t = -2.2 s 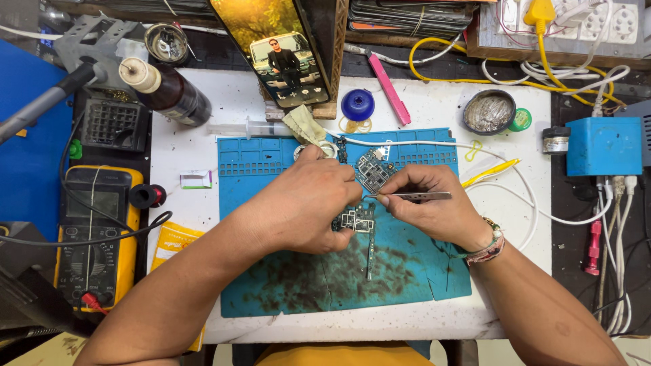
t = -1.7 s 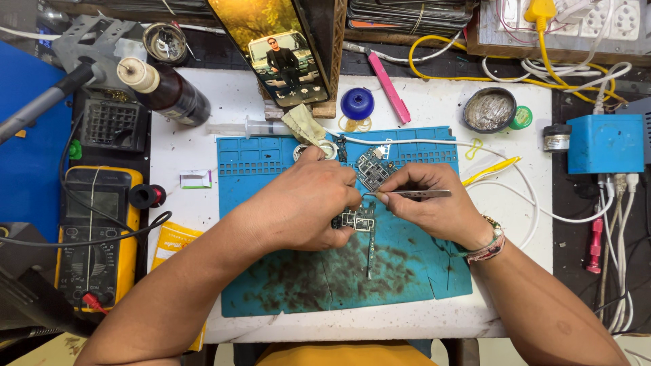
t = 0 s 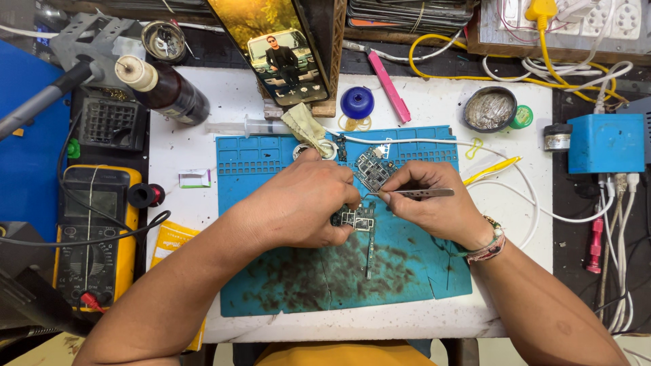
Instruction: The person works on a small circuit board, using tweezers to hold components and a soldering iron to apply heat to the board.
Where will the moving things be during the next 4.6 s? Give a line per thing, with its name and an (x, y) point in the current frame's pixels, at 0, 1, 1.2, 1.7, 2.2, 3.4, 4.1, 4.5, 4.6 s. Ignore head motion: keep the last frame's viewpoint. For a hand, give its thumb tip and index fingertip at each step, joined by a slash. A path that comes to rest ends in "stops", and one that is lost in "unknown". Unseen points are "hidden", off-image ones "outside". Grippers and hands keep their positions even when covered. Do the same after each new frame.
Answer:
metal tweezers: (413, 193) (420, 197) (419, 198) (410, 203) (409, 205) (405, 207) stops
left hand: (346, 237)/(345, 210) (329, 228)/(344, 212) (342, 234)/(342, 194) (344, 247)/(341, 198) stops
right hand: (387, 200)/(387, 194) (394, 203)/(397, 198) (393, 205)/(395, 201) (386, 213)/(386, 208) (385, 215)/(384, 210) (382, 219)/(379, 211) stops

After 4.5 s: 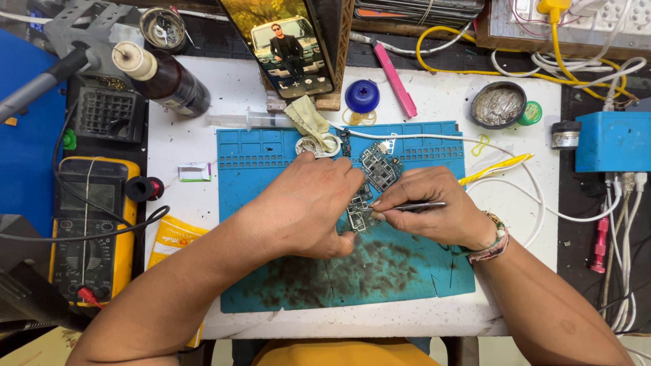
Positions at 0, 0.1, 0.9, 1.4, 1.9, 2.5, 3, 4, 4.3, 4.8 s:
metal tweezers: (409, 206) (409, 206) (405, 208) (409, 208) (419, 197) stops
right hand: (386, 219)/(380, 209) (386, 219)/(380, 210) (385, 221)/(376, 211) (387, 219)/(381, 212) (393, 203)/(393, 196) stops

